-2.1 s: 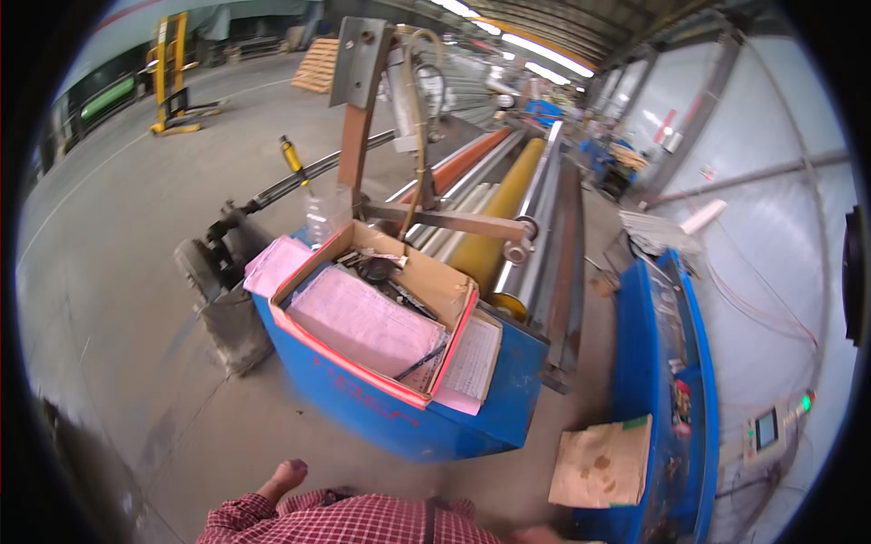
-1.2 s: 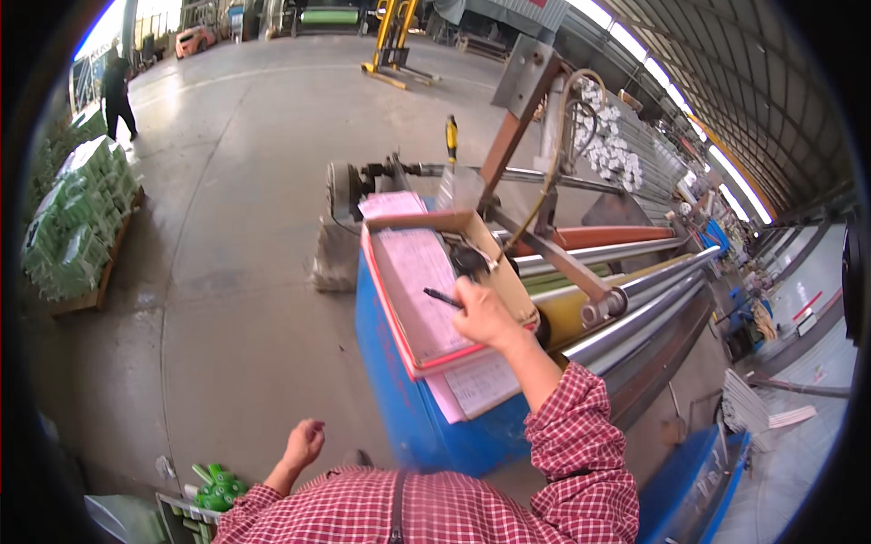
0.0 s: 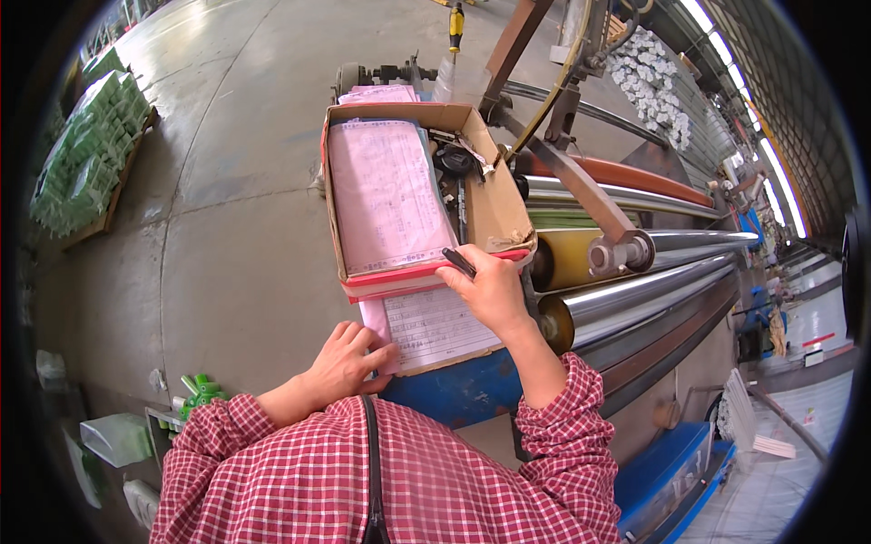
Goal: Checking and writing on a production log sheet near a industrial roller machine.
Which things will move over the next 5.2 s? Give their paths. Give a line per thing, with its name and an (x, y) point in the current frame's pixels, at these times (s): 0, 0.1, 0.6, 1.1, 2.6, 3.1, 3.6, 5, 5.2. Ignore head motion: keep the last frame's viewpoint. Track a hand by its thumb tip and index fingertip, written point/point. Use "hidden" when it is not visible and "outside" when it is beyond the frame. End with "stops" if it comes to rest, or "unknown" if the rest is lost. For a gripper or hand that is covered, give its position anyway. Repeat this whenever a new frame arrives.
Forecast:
dark ballpoint pen: (461, 262) (461, 272) (535, 324) (515, 318) (522, 301) (545, 299) (562, 291) (550, 264) (472, 249)
red-edged cardboard box: (425, 196) (426, 197) (421, 189) (421, 189) (421, 189) (421, 189) (421, 189) (368, 198) (296, 199)
log sheet pad with pink binding: (429, 328) (431, 329) (435, 327) (435, 327) (435, 327) (435, 327) (435, 327) (205, 349) (136, 329)
left hand: (384, 375)/(394, 352) (372, 383)/(385, 356) (269, 462)/(269, 456) (280, 433)/(285, 425) unknown
right hand: (441, 270)/(450, 258) (445, 275)/(453, 260) (573, 296)/(516, 299) (545, 300)/(501, 311) (550, 299)/(507, 306) (562, 305)/(534, 306) (551, 293)/(546, 275) (453, 263)/(443, 247) (286, 257)/(284, 242)

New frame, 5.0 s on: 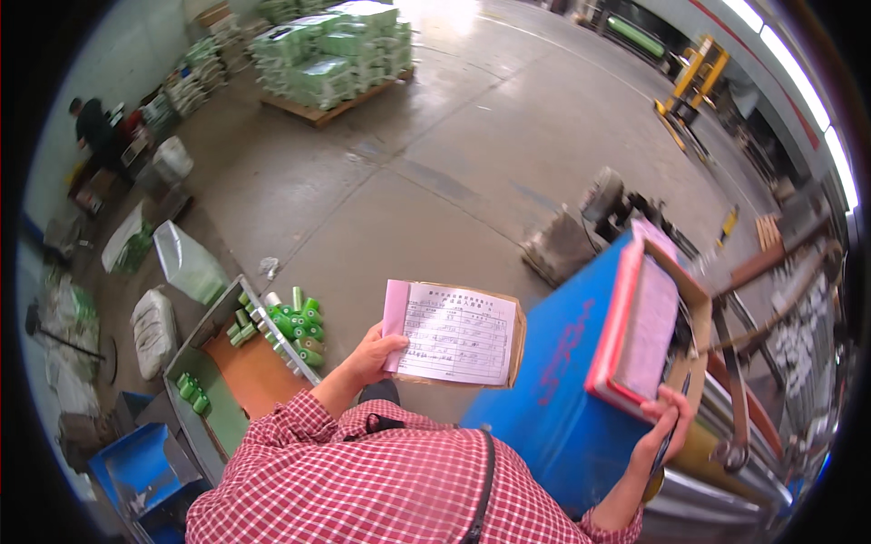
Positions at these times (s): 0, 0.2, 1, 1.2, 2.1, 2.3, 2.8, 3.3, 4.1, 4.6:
dark ballpoint pen: (667, 438) (603, 374) hidden hidden hidden (224, 71) (191, 61) (170, 75) (146, 100) (119, 114)
red-edged cardboard box: (653, 333) (641, 311) hidden hidden hidden hidden hidden hidden hidden hidden
log sheet pad with pink binding: (453, 335) (376, 252) (236, 108) (234, 103) (206, 83) (200, 84) (181, 67) (160, 77) (139, 101) (113, 115)
left hand: (407, 342)/(416, 324) (359, 282)/(365, 265) (237, 143)/(236, 144) (232, 138)/(231, 141) (207, 103)/(205, 105) (201, 101)/(199, 105) (187, 84)/(188, 85) (176, 141)/(179, 142) (143, 137)/(144, 140) (123, 145)/(122, 148)
right hand: (673, 408)/(671, 394) (603, 338)/(600, 324) (421, 189)/(423, 190) (386, 141)/(387, 142) (278, 82)/(279, 84) (218, 77)/(214, 74) (189, 63)/(188, 66) (166, 80)/(165, 82) (143, 103)/(143, 104) (116, 117)/(117, 118)

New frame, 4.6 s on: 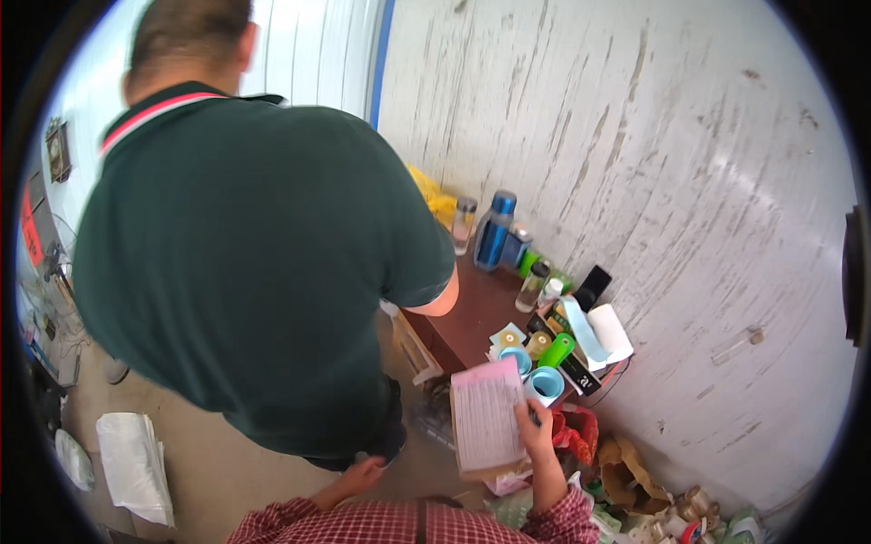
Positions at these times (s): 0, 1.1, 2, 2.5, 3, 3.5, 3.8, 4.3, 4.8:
dark ballpoint pen: (533, 416) (485, 264) (498, 294) (497, 283) (481, 294) (477, 296) (476, 297) (483, 298) (492, 298)
log sheet pad with pink binding: (489, 418) (453, 273) (469, 302) (463, 291) (443, 310) (439, 320) (441, 318) (447, 318) (455, 314)
right hand: (517, 407)/(519, 406) (474, 259)/(475, 262) (489, 290)/(490, 292) (483, 279)/(482, 282) (463, 291)/(459, 295) unknown

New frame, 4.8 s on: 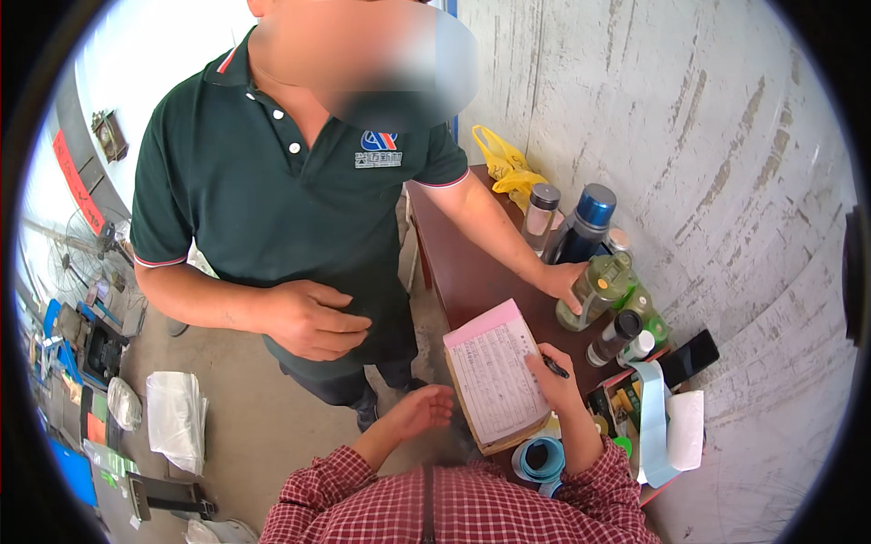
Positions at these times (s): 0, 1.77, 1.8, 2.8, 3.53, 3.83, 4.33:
dark ballpoint pen: (554, 366) hidden hidden hidden outside hidden outside
log sheet pad with pink binding: (497, 377) (440, 365) (432, 363) (197, 476) outside hidden hidden
left hand: (434, 391)/(450, 394) (416, 440)/(418, 428) (412, 441)/(416, 428) outside outside outside outside
right hand: (529, 360)/(526, 360) (482, 363)/(486, 365) (478, 362)/(482, 365) (210, 448)/(212, 444) outside unknown

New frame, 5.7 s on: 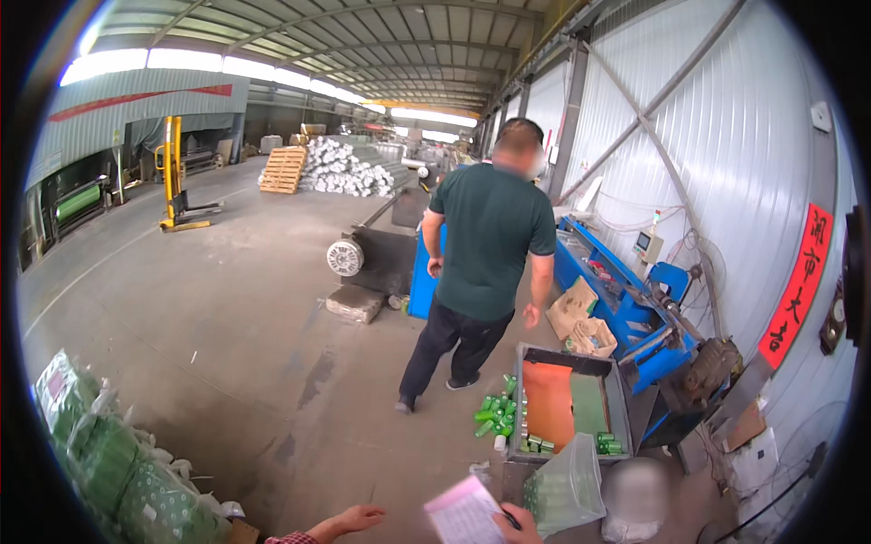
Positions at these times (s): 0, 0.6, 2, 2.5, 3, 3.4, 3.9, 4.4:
dark ballpoint pen: (510, 518) (490, 366) (535, 250) (521, 228) (510, 231) (499, 228) (490, 227) (497, 227)
log sheet pad with pink binding: (465, 514) (460, 357) (508, 239) (503, 227) (499, 235) (494, 233) (487, 231) (491, 224)
left hand: (380, 520)/(383, 514) (399, 366)/(401, 367) (494, 247)/(497, 249) (498, 238)/(498, 242) (488, 224)/(486, 218) stops
right hand: (493, 515)/(498, 508) (476, 360)/(479, 362) (527, 248)/(524, 248) (515, 230)/(513, 227) (507, 233)/(504, 230) (497, 229)/(494, 226) (488, 227)/(484, 224) (497, 232)/(491, 223)

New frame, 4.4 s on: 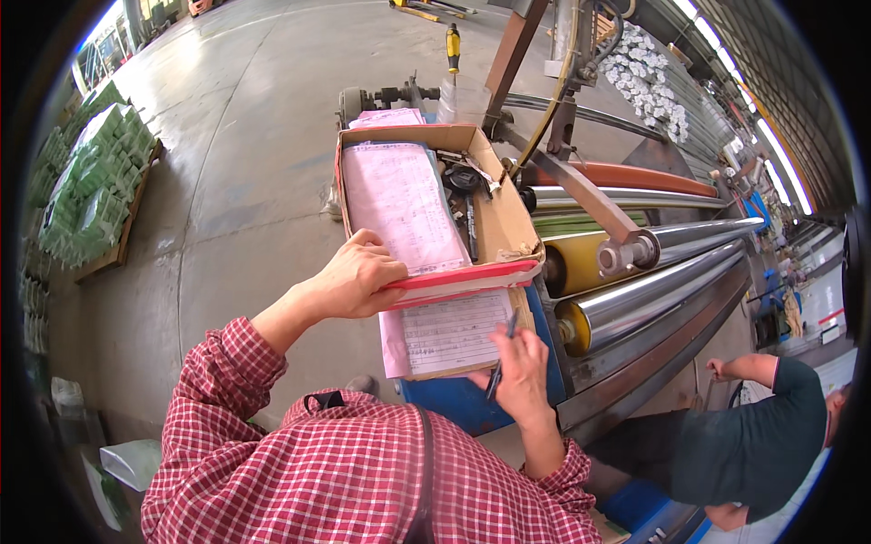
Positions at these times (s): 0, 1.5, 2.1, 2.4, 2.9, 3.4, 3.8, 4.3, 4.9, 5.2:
dark ballpoint pen: (499, 360) (525, 375) (524, 374) stops
left hand: (398, 292)/(394, 284) outside outside (402, 212)/(416, 201) (376, 173)/(376, 157) (370, 174)/(373, 158) (374, 174)/(379, 152) (376, 153)/(379, 152) (390, 167)/(395, 153) (402, 175)/(403, 158)
right hand: (480, 368)/(501, 330) (519, 345)/(517, 339) stops

